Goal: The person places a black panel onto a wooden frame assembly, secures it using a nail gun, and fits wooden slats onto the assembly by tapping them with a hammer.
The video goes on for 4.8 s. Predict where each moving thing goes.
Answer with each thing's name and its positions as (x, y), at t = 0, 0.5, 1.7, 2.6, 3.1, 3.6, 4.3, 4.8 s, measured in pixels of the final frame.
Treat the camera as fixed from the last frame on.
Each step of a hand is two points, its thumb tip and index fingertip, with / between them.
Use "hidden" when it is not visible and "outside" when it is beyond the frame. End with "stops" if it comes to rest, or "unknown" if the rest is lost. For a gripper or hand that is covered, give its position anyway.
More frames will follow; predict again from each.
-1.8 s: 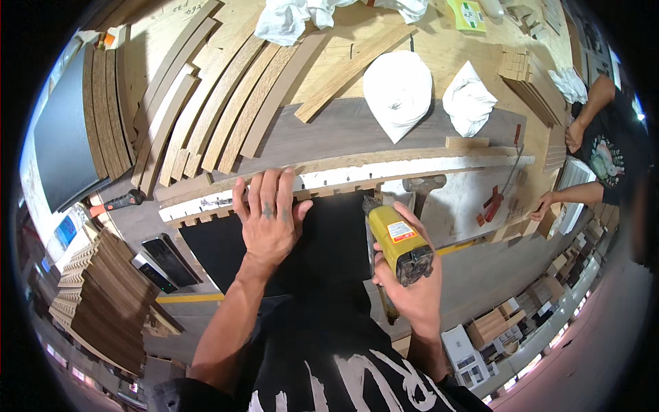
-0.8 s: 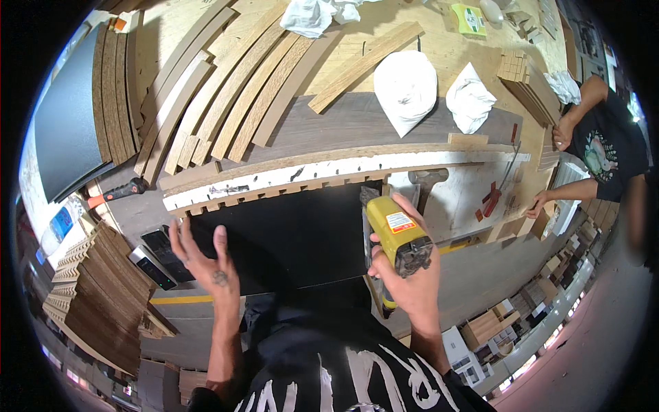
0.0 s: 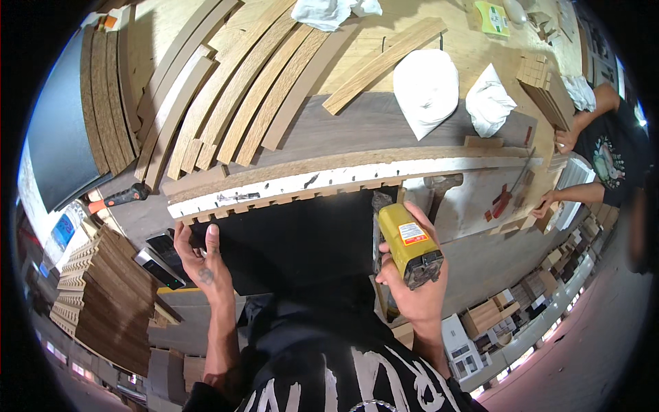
yellow pneumatic nail gun: (408, 241) (389, 245) (356, 254) (304, 264) (275, 267) (254, 268) (231, 261) (218, 256)
left hand: (211, 227)/(190, 225) (213, 227)/(194, 226) (218, 225)/(194, 221) (219, 227)/(200, 222) (214, 230)/(200, 220) (219, 228)/(204, 218) (213, 231)/(203, 218) (212, 235)/(197, 221)
right hand: (394, 262)/(408, 209) (366, 270)/(385, 213) (338, 278)/(350, 215) (300, 287)/(291, 220) (278, 291)/(257, 222) (259, 294)/(237, 228) (238, 289)/(218, 227) (226, 283)/(208, 228)

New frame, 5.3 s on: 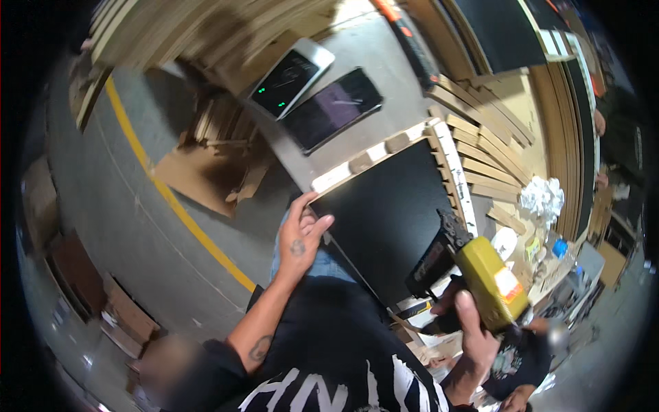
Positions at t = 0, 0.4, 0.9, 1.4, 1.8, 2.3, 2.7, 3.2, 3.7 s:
yellow pneumatic nail gun: (484, 278) (373, 256) (356, 241) (351, 239) (361, 246) (368, 251) (374, 264) (367, 258) (366, 257)
left hand: (331, 220)/(317, 195) (337, 219)/(324, 195) (337, 220)/(326, 195) (334, 220)/(322, 196) (332, 223)/(321, 203) (347, 233)/(335, 222) (358, 246)/(345, 231) stops
right hand: (454, 297)/(459, 274) (354, 279)/(363, 268) (338, 263)/(350, 254) (334, 261)/(348, 258) (347, 267)/(355, 255) (351, 273)/(363, 263) (359, 278)/(370, 268) (357, 272)/(364, 261) (354, 269)/(364, 257)

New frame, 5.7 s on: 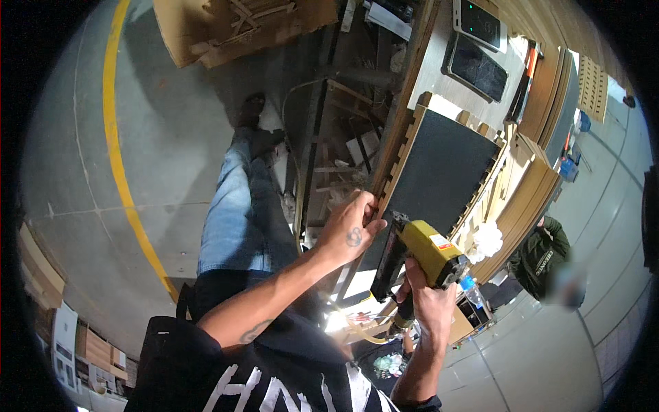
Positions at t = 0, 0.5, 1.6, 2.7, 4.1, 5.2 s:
yellow pneumatic nail gun: (426, 252) (426, 263) (412, 271) (408, 298) (390, 299) (368, 311)
left hand: (388, 224)/(376, 208) (380, 238)/(367, 218) (372, 247)/(365, 232) (369, 255)/(358, 241) (351, 276)/(348, 265) (304, 215)/(305, 220)
right hand: (410, 259)/(413, 253) (409, 271)/(409, 265) (393, 281)/(395, 275) (392, 308)/(394, 302) (372, 309)/(374, 302) (373, 320)/(371, 317)

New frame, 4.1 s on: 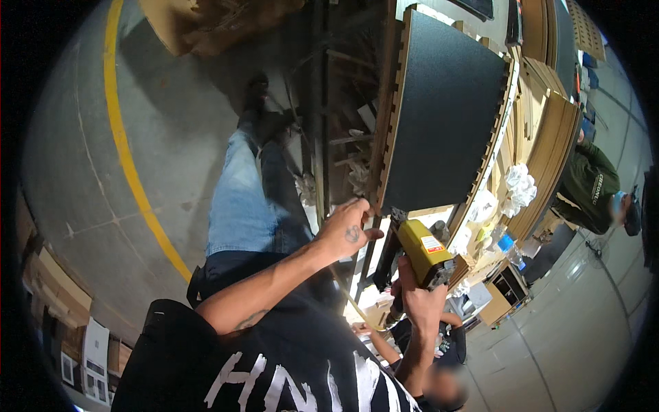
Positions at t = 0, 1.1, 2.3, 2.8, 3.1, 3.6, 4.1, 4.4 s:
yellow pneumatic nail gun: (422, 251) (400, 276) (405, 271) stops
black panel with wooden slats: (445, 122) (445, 122) (438, 124) (465, 136) (447, 99) (483, 125) (528, 190) (560, 226)
left hand: (373, 230)/(368, 217) (304, 151)/(309, 161) (426, 5)/(409, 6) (530, 47)/(520, 39) (484, 0)/(476, 2) (546, 51)/(538, 43) (621, 233)/(613, 270) (606, 190)/(596, 249)
right hand: (401, 259)/(403, 252) (406, 281)/(404, 281) (391, 228)/(365, 217) (505, 226)/(497, 230) (464, 194)/(467, 211) (460, 215)/(468, 222) (451, 187)/(440, 166) (508, 288)/(505, 302)

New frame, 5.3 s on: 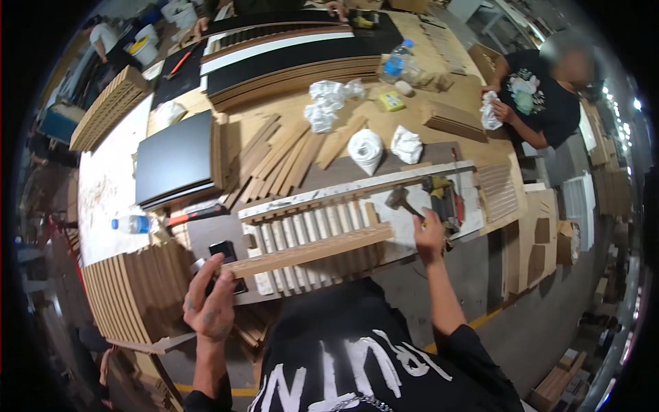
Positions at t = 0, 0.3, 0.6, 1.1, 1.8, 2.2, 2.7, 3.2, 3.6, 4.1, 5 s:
black panel with wooden slats: (309, 257) (310, 251) (312, 247) (304, 245) (257, 258) (250, 259) (262, 257) (303, 229) (302, 214) (319, 230) (307, 236)
small sledgehammer with yellow-black handle: (403, 203) (401, 202) (402, 210) (456, 184) (295, 236) (265, 220) (303, 223) (449, 177) (392, 195) (372, 196) (374, 193)
left hand: (229, 279)/(229, 273) (226, 275)/(226, 268) (227, 270)/(229, 261) (239, 270)/(239, 263) (249, 272)/(209, 239) (246, 269)/(209, 236) (248, 273)/(228, 254) (254, 257)/(235, 236) (272, 233)/(254, 210) (276, 241)/(276, 236) (280, 237)/(271, 228)
right hand: (415, 218)/(422, 207) (405, 215)/(409, 205) (407, 222)/(410, 211) (431, 214)/(418, 200) (299, 257)/(280, 243) (272, 249)/(260, 236) (311, 248)/(300, 232) (427, 195)/(431, 188) (379, 203)/(382, 200) (363, 203)/(364, 199) (372, 200)/(376, 210)

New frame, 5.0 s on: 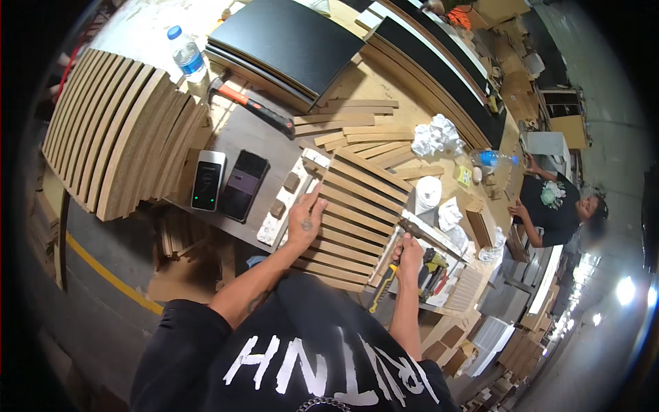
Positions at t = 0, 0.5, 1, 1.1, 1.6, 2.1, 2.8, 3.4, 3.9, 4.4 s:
small sledgehammer with yellow-black handle: (408, 229) (412, 228) (412, 228) (408, 226) (408, 242) (407, 238) (400, 268) (381, 288) (379, 284) (390, 283)
left hand: (323, 202)/(318, 186) (325, 201)/(320, 187) (324, 200)/(319, 187) (323, 199)/(317, 186) (315, 215)/(307, 196) (312, 215)/(311, 198) (268, 232)/(273, 222) (289, 274)/(286, 251) stops
right hand: (406, 234)/(402, 243) (408, 232)/(404, 240) (411, 231)/(403, 237) (408, 231)/(402, 237) (407, 245)/(401, 248) (402, 240)/(397, 244) (397, 272)/(394, 275) (377, 291)/(376, 297) (376, 289)/(375, 294) (382, 287)/(380, 291)

